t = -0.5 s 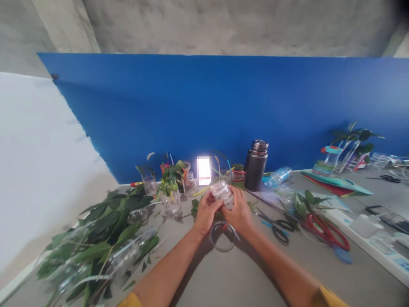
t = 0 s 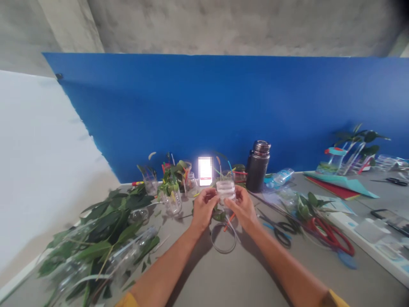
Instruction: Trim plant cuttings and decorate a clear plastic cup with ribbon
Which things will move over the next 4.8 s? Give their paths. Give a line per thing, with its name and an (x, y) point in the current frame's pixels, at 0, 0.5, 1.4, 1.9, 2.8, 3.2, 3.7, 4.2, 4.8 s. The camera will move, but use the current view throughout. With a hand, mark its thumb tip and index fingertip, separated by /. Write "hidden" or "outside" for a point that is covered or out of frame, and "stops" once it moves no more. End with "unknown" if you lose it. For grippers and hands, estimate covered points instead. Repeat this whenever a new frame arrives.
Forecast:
clear plastic cup with white bands: (226, 191) (226, 191) (225, 192) (225, 193) (223, 196) (225, 193) (223, 195) (223, 195) (219, 199)
left hand: (220, 197)/(219, 192) (218, 191)/(220, 190) (214, 192)/(216, 194) (214, 191)/(217, 193) (216, 190)/(218, 195) (217, 192)/(219, 194) (214, 194)/(217, 195) stops

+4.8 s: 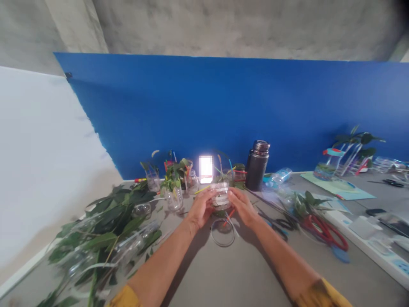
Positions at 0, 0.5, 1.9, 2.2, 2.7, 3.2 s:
clear plastic cup with white bands: (220, 195) (217, 192) hidden (211, 190) (214, 191) (215, 191)
black-handled scissors: (277, 224) (279, 228) (240, 200) (228, 196) stops
left hand: (218, 192)/(221, 188) (214, 188)/(213, 184) unknown
right hand: (228, 192)/(221, 191) (282, 222)/(281, 223) (235, 201)/(237, 194) (228, 202)/(233, 200) (229, 202)/(238, 204) (230, 199)/(238, 205)

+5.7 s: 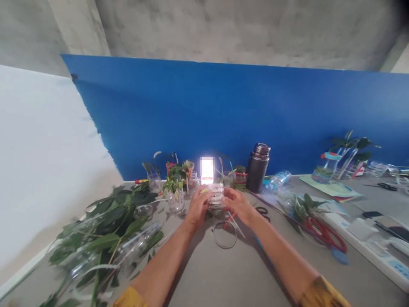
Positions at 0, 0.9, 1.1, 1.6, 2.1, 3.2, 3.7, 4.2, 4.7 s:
clear plastic cup with white bands: (215, 195) (221, 193) (222, 194) (222, 196) stops
left hand: (214, 191)/(213, 185) (217, 192)/(214, 190) (217, 194)/(215, 193) (218, 193)/(217, 193) (219, 195)/(219, 194) (216, 196)/(219, 197) (213, 199)/(216, 198) (214, 197)/(219, 196) (211, 199)/(214, 198)
right hand: (220, 199)/(216, 191) (223, 201)/(221, 193) (220, 203)/(220, 193) (217, 207)/(220, 195) (216, 209)/(220, 196) (216, 209)/(223, 199) (215, 210)/(221, 201) (218, 208)/(226, 196) unknown

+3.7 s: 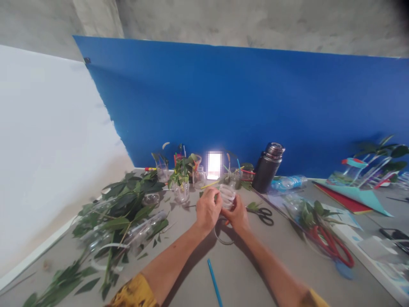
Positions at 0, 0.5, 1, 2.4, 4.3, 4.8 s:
clear plastic cup with white bands: (227, 197) (229, 195) (226, 196) (239, 193) (240, 189) (232, 192)
left hand: (217, 196)/(221, 195) (219, 195)/(223, 194) (215, 195)/(218, 195) (212, 191)/(215, 189) (230, 200)/(226, 194) (232, 203)/(232, 194)

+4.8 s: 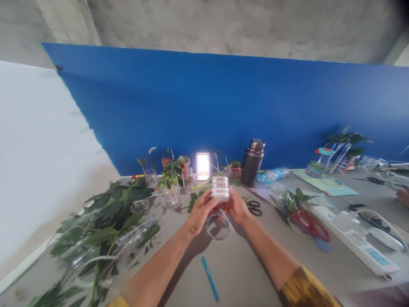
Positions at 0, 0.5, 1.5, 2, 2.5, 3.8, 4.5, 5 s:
clear plastic cup with white bands: (220, 188) (213, 190) (213, 193) (212, 193) (211, 190) (210, 192) (211, 195) (220, 200)
white backing strip: hidden hidden hidden hidden hidden hidden (220, 206) (244, 189)
left hand: (220, 198)/(221, 191) (217, 201)/(208, 189) (221, 202)/(207, 193) (217, 202)/(207, 192) (216, 201)/(206, 190) (199, 196)/(210, 195) (203, 196)/(211, 200) (209, 199)/(216, 206)
right hand: (227, 186)/(218, 186) (222, 191)/(221, 191) (222, 196)/(219, 199) (222, 198)/(220, 201) (221, 196)/(218, 197) (238, 189)/(235, 192) (221, 204)/(222, 207) (245, 178)/(238, 179)

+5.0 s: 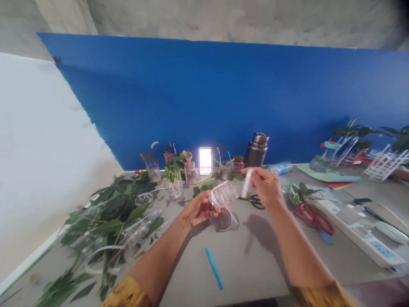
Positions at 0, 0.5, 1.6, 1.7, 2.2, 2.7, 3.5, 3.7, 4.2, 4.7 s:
clear plastic cup with white bands: (223, 194) (214, 182) (221, 181) stops
white backing strip: (247, 182) outside hidden hidden hidden hidden hidden hidden hidden hidden
left hand: (212, 193)/(219, 200) (209, 191)/(209, 185) (210, 189)/(211, 186) (210, 188)/(210, 186) (210, 189)/(213, 189) (210, 190)/(214, 190) (209, 191)/(213, 192) (208, 191)/(211, 192) (206, 188)/(209, 192) (208, 186)/(210, 193)
right hand: (249, 172)/(241, 173) outside (223, 188)/(219, 184) (221, 189)/(218, 184) (218, 192)/(221, 182) (215, 195)/(221, 184) (215, 195)/(221, 186) (215, 195)/(219, 186) (219, 192)/(216, 189) (221, 191)/(218, 189)

